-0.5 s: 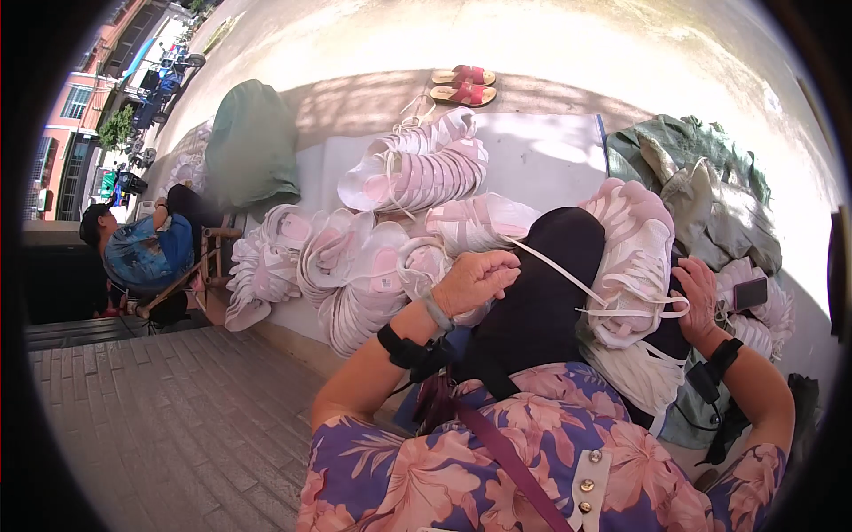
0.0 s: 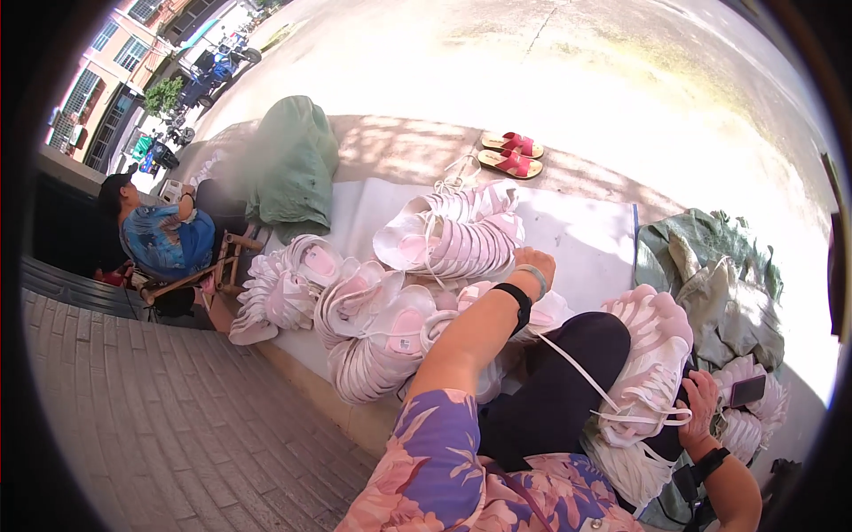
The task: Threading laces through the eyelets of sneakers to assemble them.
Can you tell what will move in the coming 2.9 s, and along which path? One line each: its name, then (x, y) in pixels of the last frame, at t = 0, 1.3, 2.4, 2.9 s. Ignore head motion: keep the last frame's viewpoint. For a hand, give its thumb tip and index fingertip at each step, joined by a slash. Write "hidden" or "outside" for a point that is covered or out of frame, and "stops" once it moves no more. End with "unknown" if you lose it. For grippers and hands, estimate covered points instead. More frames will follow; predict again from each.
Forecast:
stack of white-pink sneaker uppers: (522, 306) (544, 293) (558, 306) (562, 312)
left hand: (545, 278)/(542, 265) (486, 308)/(493, 293) (511, 360)/(512, 331) (517, 375)/(520, 336)
right hand: (679, 404)/(689, 383) (669, 407)/(684, 377) (650, 402)/(672, 367) (600, 413)/(601, 403)

